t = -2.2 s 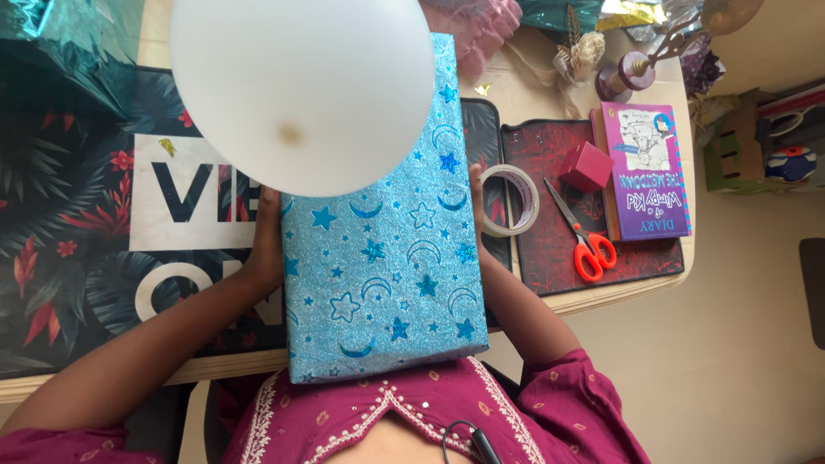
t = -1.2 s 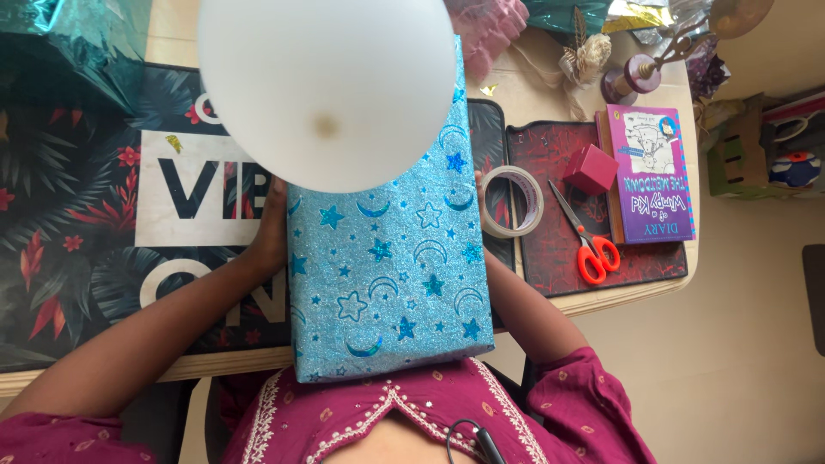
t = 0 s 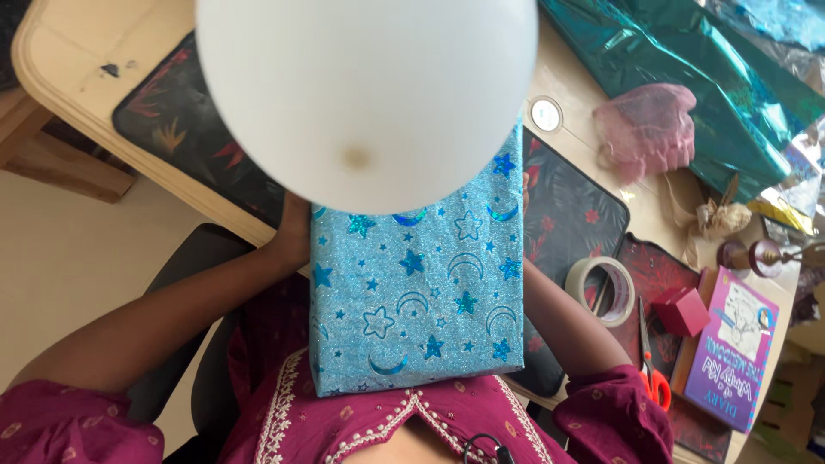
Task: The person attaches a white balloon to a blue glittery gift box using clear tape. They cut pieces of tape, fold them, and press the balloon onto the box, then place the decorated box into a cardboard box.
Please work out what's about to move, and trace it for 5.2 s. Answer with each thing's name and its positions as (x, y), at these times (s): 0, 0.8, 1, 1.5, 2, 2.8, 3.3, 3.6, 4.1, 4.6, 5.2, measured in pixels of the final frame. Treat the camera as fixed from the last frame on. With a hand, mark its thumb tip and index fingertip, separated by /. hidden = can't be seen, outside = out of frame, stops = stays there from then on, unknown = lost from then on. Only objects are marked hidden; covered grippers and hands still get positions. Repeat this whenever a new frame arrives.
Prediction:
blue glittery gift box: (418, 238) (346, 160) (325, 127) (278, 15) outside outside outside outside outside outside outside
white balloon: (366, 71) (160, 13) outside outside outside outside outside outside hidden hidden outside
left hand: (308, 186)/(342, 175) (210, 152)/(267, 139) (177, 128)/(245, 106) (91, 7)/outside outside outside outside outside outside outside outside
right hand: (505, 181)/(450, 177) (443, 68)/(395, 74) (424, 42)/(372, 53) outside outside outside outside unknown

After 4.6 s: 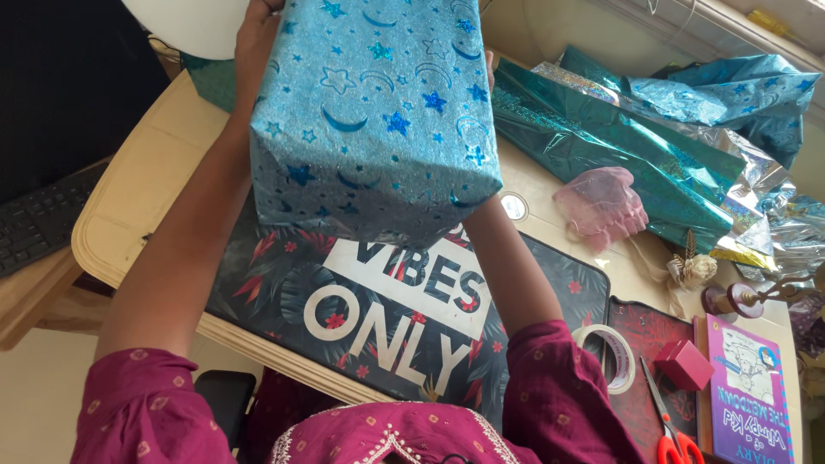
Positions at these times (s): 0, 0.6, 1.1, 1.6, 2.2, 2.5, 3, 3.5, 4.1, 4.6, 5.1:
blue glittery gift box: (374, 103) (385, 76) outside outside outside outside stops
brown cardboard box: (433, 11) (433, 11) (433, 11) (433, 11) (433, 11) (433, 11) outside outside outside (589, 90) (601, 169)
left hand: (290, 13)/(300, 4) (204, 41)/(282, 33) (273, 76)/outside (243, 15)/outside (272, 61)/(234, 31) (456, 184)/(465, 175) (456, 186)/(465, 171) (457, 183)/(468, 167) (454, 189)/(463, 172) (458, 191)/(467, 170) (449, 136)/(443, 104)

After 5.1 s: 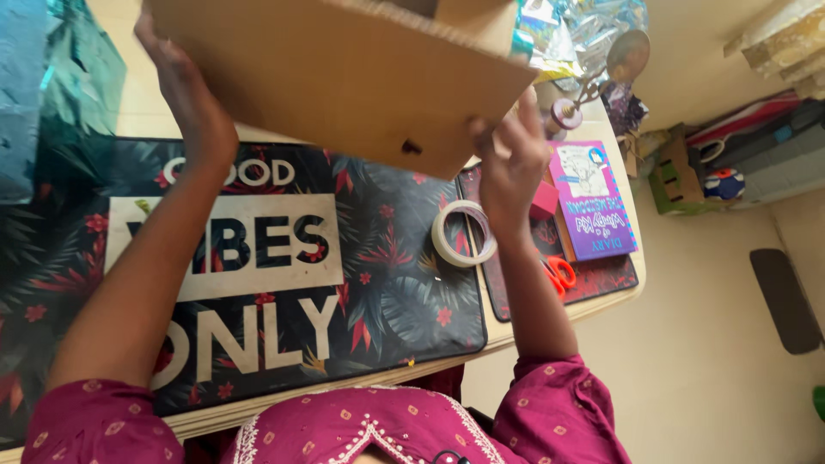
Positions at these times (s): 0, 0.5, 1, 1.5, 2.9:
brown cardboard box: (342, 75) (352, 134) (323, 148) (358, 129) (320, 158)
left hand: (177, 67)/(148, 14) (153, 26)/(185, 30) (164, 19)/outside (348, 235)/(350, 180) (250, 158)/(196, 75)
right hand: (472, 117)/(481, 99) (360, 278)/(370, 259) (347, 281)/(336, 272) (346, 234)/(349, 187) (387, 137)/(450, 93)

